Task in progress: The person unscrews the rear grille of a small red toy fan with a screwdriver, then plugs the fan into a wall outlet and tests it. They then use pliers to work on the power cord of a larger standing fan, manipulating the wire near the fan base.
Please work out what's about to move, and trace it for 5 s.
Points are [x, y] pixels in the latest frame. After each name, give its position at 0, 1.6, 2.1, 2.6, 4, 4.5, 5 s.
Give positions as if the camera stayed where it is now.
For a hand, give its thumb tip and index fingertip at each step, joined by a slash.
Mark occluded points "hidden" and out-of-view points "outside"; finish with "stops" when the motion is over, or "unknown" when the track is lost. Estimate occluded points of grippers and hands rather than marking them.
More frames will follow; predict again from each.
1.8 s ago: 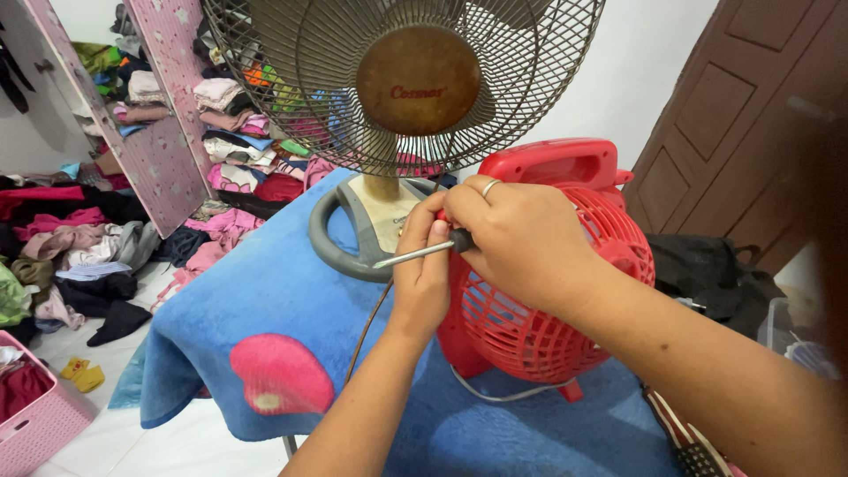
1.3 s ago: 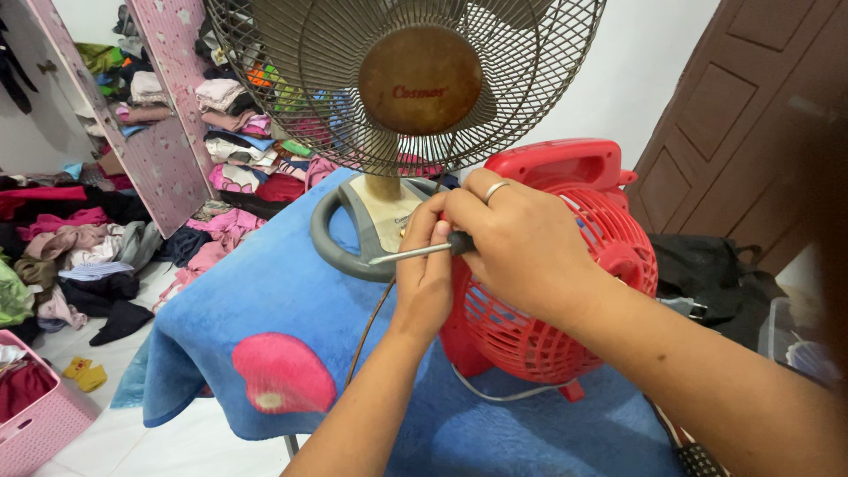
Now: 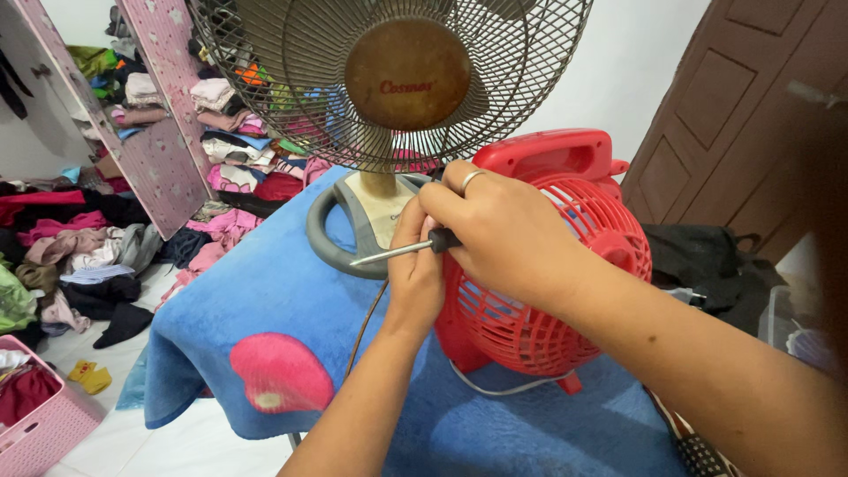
red car-shaped toy fan: [541, 262] hidden [480, 244] [517, 260] [553, 289] [597, 249] [593, 256]
small black screwdriver: [432, 242] outside outside [752, 365] hidden hidden hidden
right hand: [445, 233]/[440, 210] outside outside [746, 390]/[747, 362] [745, 294]/[690, 263] [703, 164]/[649, 170] [661, 212]/[651, 175]

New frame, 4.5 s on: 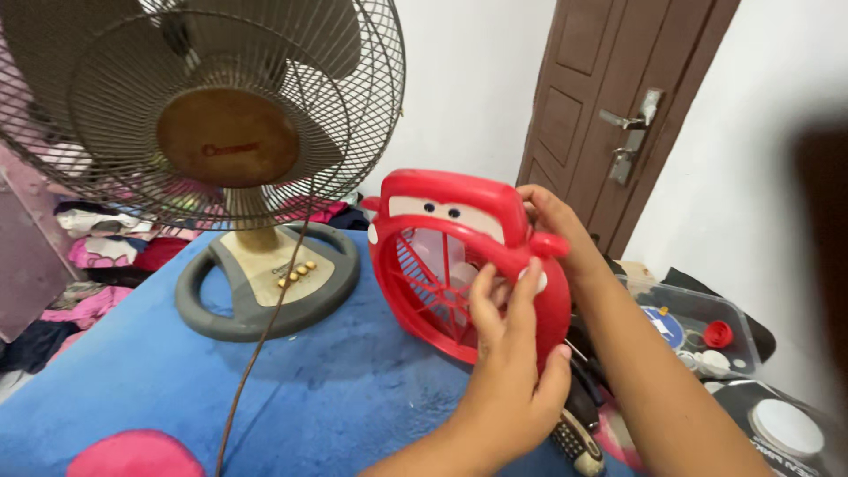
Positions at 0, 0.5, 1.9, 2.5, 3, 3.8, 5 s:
red car-shaped toy fan: [466, 272] [472, 277] [444, 259] [441, 258] [440, 258] [447, 260] [430, 257]
left hand: [560, 348]/[531, 260] [391, 252]/[370, 237] [366, 269]/[334, 256] [366, 272]/[333, 257] [365, 270]/[333, 256] [371, 274]/[329, 257] [433, 300]/[426, 253]
right hand: [536, 184]/[502, 194] [512, 230]/[501, 199] [516, 283]/[548, 228] [518, 285]/[549, 241] [515, 279]/[549, 236] [519, 297]/[561, 245] [609, 262]/[594, 245]

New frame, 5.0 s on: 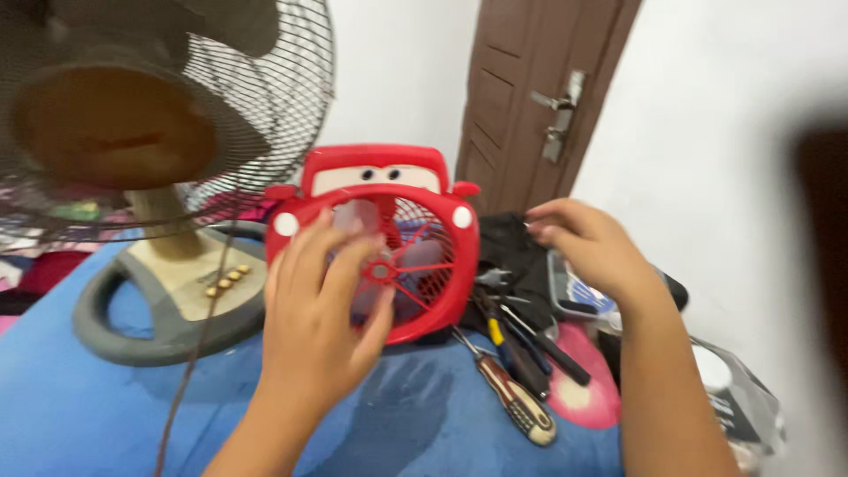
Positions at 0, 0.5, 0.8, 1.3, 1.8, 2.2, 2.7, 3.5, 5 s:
red car-shaped toy fan: [375, 249] [373, 257] [370, 265] [368, 260] [361, 259] [358, 258] [417, 228] [409, 243] [372, 257]
grey power cord with plug: [493, 278] [474, 253] [498, 219] [566, 132] outside outside outside outside [707, 61]
left hand: [382, 294]/[371, 246] [438, 192]/[416, 138] [447, 216]/[419, 167] [441, 199]/[416, 152] [440, 198]/[411, 154] [437, 203]/[409, 156] [428, 218]/[405, 171] [424, 229]/[398, 177] [440, 191]/[420, 137]
right hand: [548, 238]/[534, 223] [470, 284]/[467, 277] [512, 223]/[502, 217] [567, 138]/[565, 130] outside outside outside outside [745, 10]/outside

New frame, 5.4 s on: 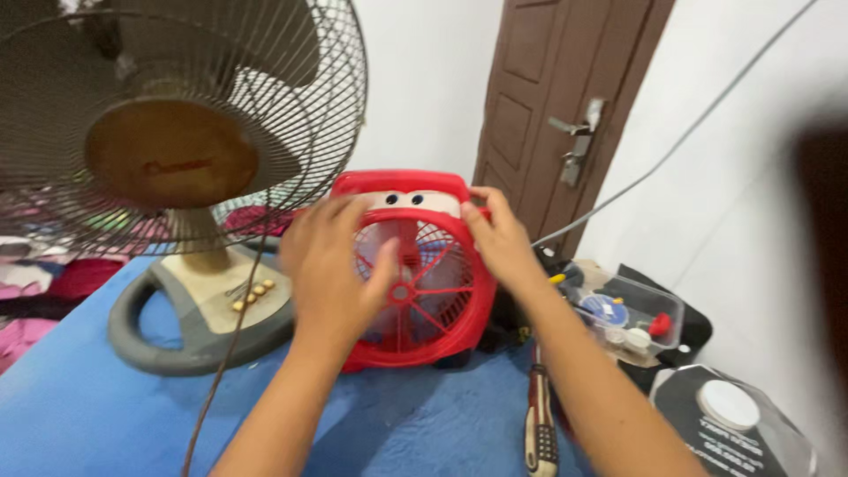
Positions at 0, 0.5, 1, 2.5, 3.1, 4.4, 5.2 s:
red car-shaped toy fan: [404, 272] [405, 250] [676, 235] [834, 284] [823, 264] [642, 261] [644, 261]
clear plastic container of small parts: [625, 317] [625, 317] hidden [610, 307] [574, 223] [386, 289] [386, 289]
grey power cord with plug: [722, 95] [722, 95] [722, 95] [722, 95] [722, 95] [722, 95] outside
left hand: [389, 251]/[360, 207] [321, 284]/[315, 274] [545, 240]/[542, 240] [575, 265]/[556, 255] [514, 209]/[507, 207] [389, 282]/[361, 245] [475, 251]/[459, 225]
right hand: [464, 207]/[468, 197] [504, 199]/[512, 191] outside outside outside [719, 246]/[803, 211] outside

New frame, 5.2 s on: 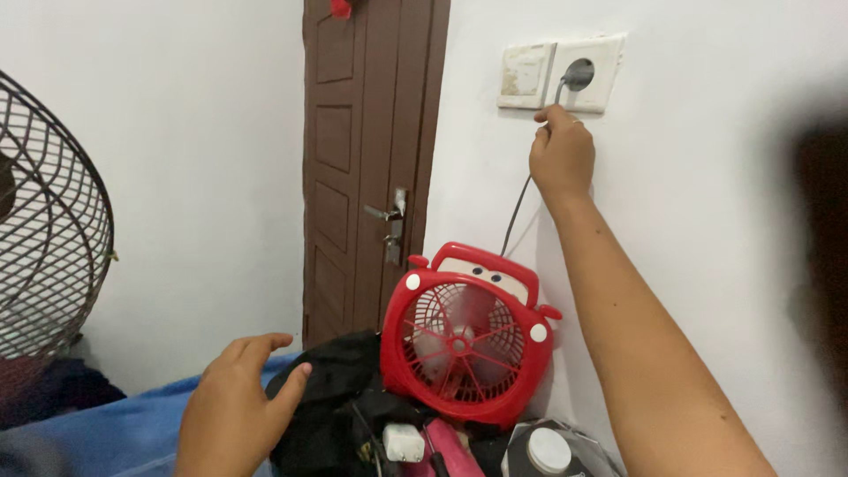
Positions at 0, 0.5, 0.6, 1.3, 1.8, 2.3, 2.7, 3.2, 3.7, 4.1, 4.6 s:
left hand: [306, 362]/[283, 334] [299, 368]/[283, 339] [298, 371]/[283, 345] [311, 374]/[292, 353] [300, 373]/[281, 357] [294, 365]/[274, 346] [290, 372]/[274, 356] stops
right hand: [545, 132]/[540, 121] [518, 146]/[518, 131] [527, 143]/[522, 135] [517, 155]/[515, 144] [551, 110]/[555, 79] [571, 76]/[570, 75] [579, 84]/[577, 79] [584, 88]/[583, 86] [580, 74]/[573, 71] [582, 77]/[572, 77] [579, 90]/[575, 71]

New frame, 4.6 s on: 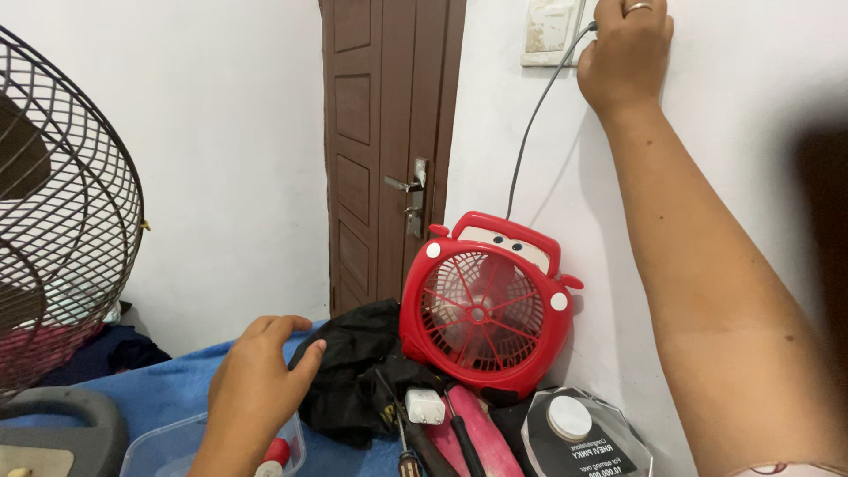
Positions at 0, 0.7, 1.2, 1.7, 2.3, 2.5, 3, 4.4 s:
grey power cord with plug: [596, 25] [514, 182] stops
large dark-handled screwdriver: [431, 453] [431, 453] [431, 453] [431, 453] [431, 453] [442, 448] [446, 466] outside
white charger adapter: [424, 407] [424, 407] [424, 407] [424, 407] [424, 407] [435, 405] [435, 410] [409, 433]
left hand: [316, 342]/[303, 324] [338, 341]/[322, 323] outside outside outside outside/[193, 445] [378, 444]/[372, 371] [391, 283]/[382, 279]
right hand: [607, 46]/[603, 26] [467, 154]/[477, 135] outside [390, 434]/[387, 425] outside/[468, 460] [463, 460]/[479, 456] outside/[466, 438] [553, 380]/[563, 356]

